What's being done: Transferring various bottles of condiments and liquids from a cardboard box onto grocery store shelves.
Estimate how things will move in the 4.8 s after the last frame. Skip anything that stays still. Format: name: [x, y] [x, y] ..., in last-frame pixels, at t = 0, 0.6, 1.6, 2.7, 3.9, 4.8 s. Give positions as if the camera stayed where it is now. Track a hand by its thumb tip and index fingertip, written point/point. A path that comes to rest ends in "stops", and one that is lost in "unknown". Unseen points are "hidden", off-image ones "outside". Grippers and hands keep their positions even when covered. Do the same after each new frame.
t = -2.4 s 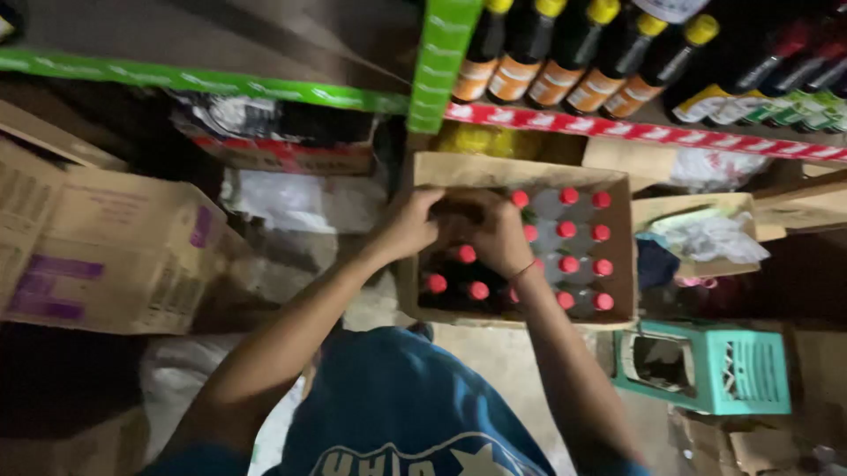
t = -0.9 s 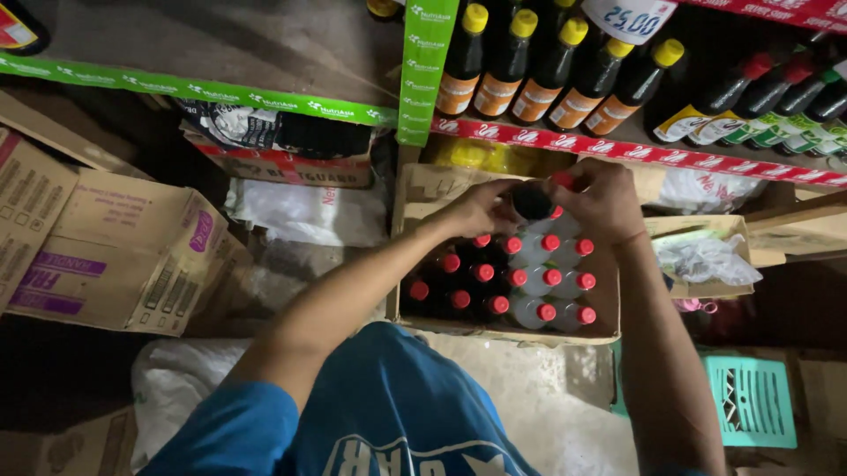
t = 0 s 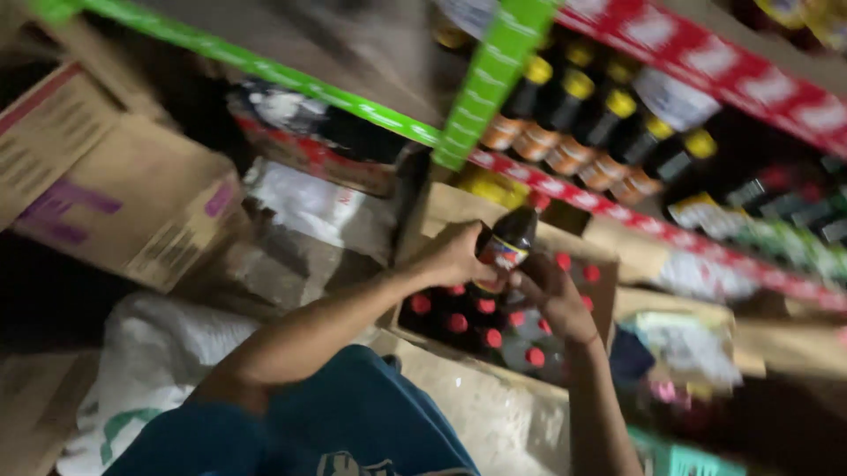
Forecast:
dark sauce bottle with red cap and orange-red label: [510, 241] [328, 151] [230, 71] outside outside outside
left hand: [500, 280]/[485, 246] [326, 181]/[304, 143] [170, 2]/outside [129, 23]/outside outside [157, 19]/outside
right hand: [515, 278]/[509, 261] [330, 192]/[341, 157] [219, 99]/[236, 58] [129, 17]/outside [152, 20]/outside [169, 21]/outside

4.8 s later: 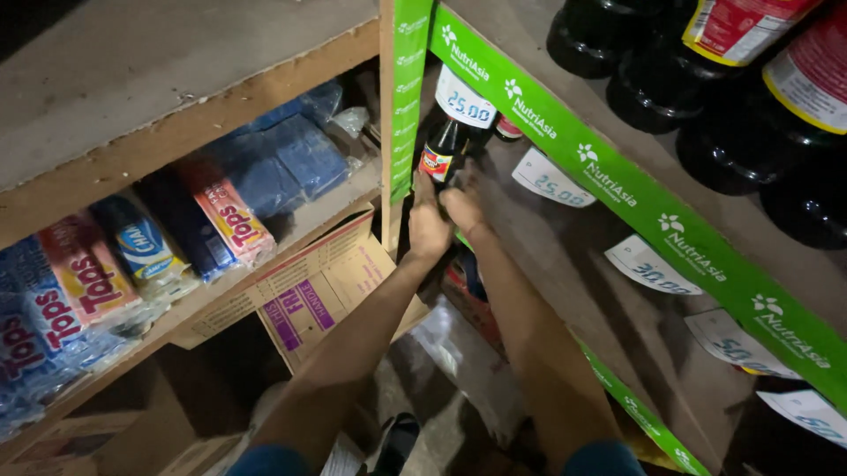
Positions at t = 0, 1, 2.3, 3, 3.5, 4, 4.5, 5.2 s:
dark sauce bottle with red cap and orange-red label: [443, 149] hidden hidden hidden hidden hidden hidden [455, 170]
left hand: [446, 204]/[419, 169] [472, 422]/[477, 415] outside outside outside outside outside outside/[583, 434]
right hand: [446, 193]/[471, 157] [512, 421]/[517, 401] outside outside outside outside outside outside

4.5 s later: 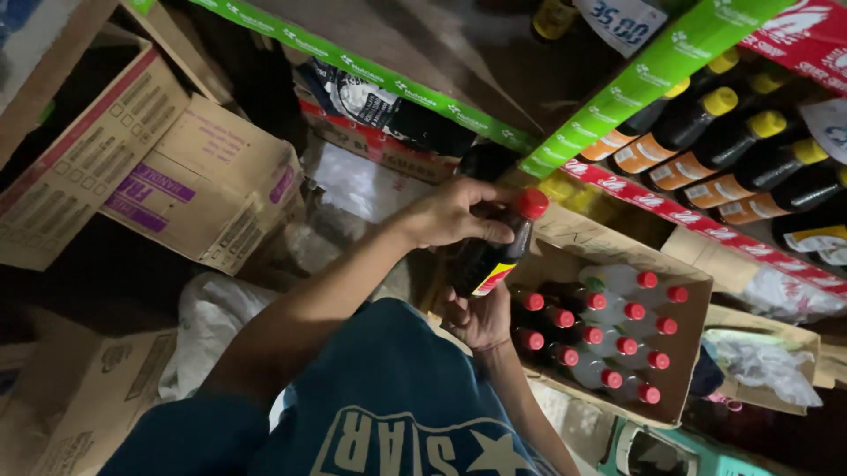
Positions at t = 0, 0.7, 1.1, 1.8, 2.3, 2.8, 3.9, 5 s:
soy sauce bottle with red cap and red-yellow label: [498, 249] [423, 198] [370, 166] outside outside outside outside outside
soy sauce bottle with red cap and red-yellow label: [521, 303] [521, 303] [521, 303] [521, 303] [521, 303] [521, 303] [521, 303] [597, 294]
left hand: [510, 245]/[532, 208] [423, 227]/[421, 157] [382, 195]/[373, 132] [287, 46]/[274, 26] [254, 33]/outside [280, 34]/outside [441, 210]/[448, 199] [566, 282]/[580, 252]
right hand: [495, 264]/[456, 268] [459, 221]/[423, 223] [388, 214]/[390, 185] [283, 49]/[303, 27] outside outside [470, 238]/[468, 229] [590, 285]/[611, 278]

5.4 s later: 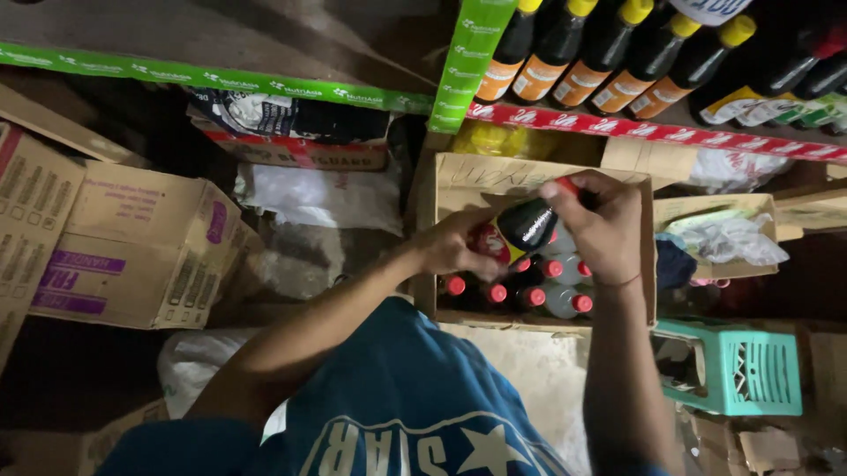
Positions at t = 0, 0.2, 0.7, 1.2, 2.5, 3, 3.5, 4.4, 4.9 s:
soy sauce bottle with red cap and red-yellow label: [521, 227] [519, 239] [516, 226] [510, 238] [442, 207] [321, 187] [187, 112] outside outside
left hand: [503, 276]/[515, 234] [511, 282]/[522, 238] [515, 286]/[510, 239] [505, 283]/[487, 216] [448, 263]/[437, 232] [343, 251]/[337, 201] [208, 168]/[189, 119] [84, 46]/outside [78, 26]/[47, 7]
right hand: [547, 195]/[553, 197] [568, 205]/[561, 193] [541, 237]/[537, 209] [549, 237]/[582, 187] [457, 248]/[475, 205] [348, 227]/[345, 200] [232, 174]/[229, 146] [101, 48]/[104, 15] [104, 33]/[112, 5]

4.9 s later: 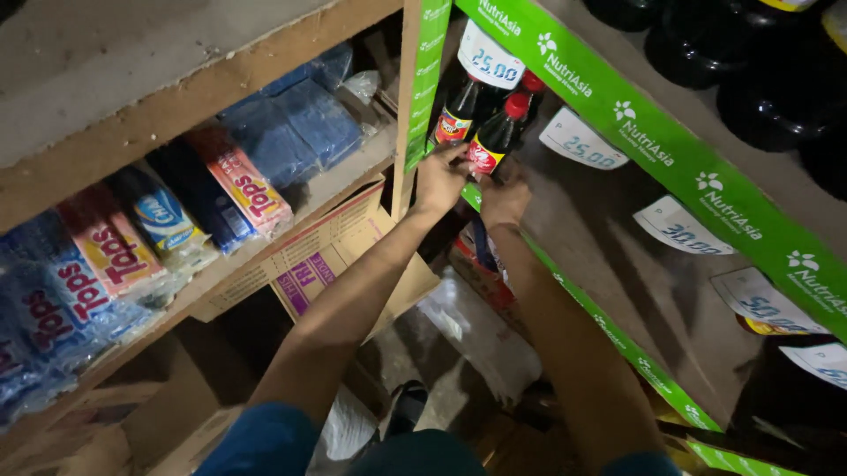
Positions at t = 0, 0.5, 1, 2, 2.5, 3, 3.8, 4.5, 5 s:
soy sauce bottle with red cap and red-yellow label: [496, 138] [497, 139] [492, 140] [489, 141] [495, 177] stops
left hand: [473, 166]/[465, 145] [477, 169]/[467, 146] [470, 170]/[460, 151] [465, 177]/[458, 158] [518, 317]/[511, 309] outside outside outside outside
right hand: [479, 173]/[499, 161] [477, 173]/[495, 160] [477, 174]/[495, 164] [484, 183]/[494, 169] [523, 313]/[522, 300] outside outside outside outside

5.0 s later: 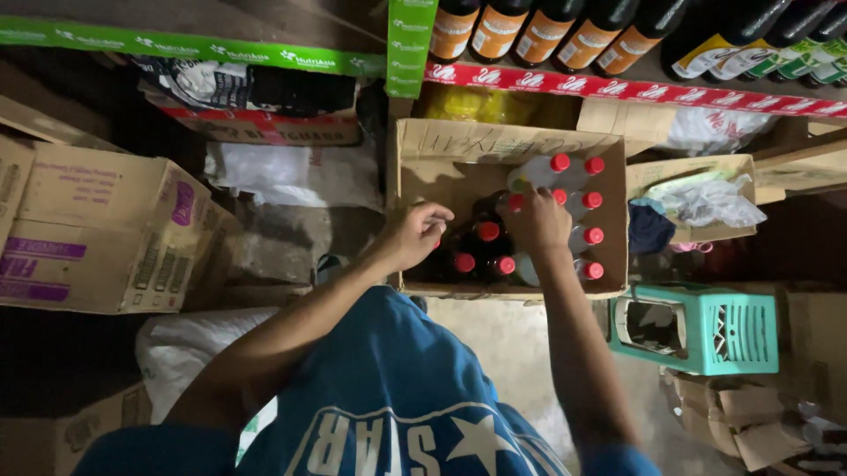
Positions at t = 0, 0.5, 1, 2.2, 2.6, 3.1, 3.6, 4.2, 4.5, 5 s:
soy sauce bottle with red cap and red-yellow label: [500, 210] [515, 190] [510, 197] [407, 155] [338, 162] [202, 131] [62, 10] outside outside outside
left hand: [444, 226]/[452, 218] [453, 204]/[459, 192] [482, 238]/[508, 177] [391, 193]/[408, 175] [311, 184]/[316, 160] [198, 161]/[185, 144] [51, 43]/[35, 29] [42, 29]/outside [55, 31]/outside [74, 41]/outside
right hand: [504, 200]/[523, 183] [532, 177]/[548, 179] [544, 139]/[560, 151] [408, 206]/[426, 157] [349, 191]/[339, 177] [210, 162]/[196, 127] [70, 58]/[84, 8] [57, 15]/outside [90, 18]/outside [108, 6]/outside

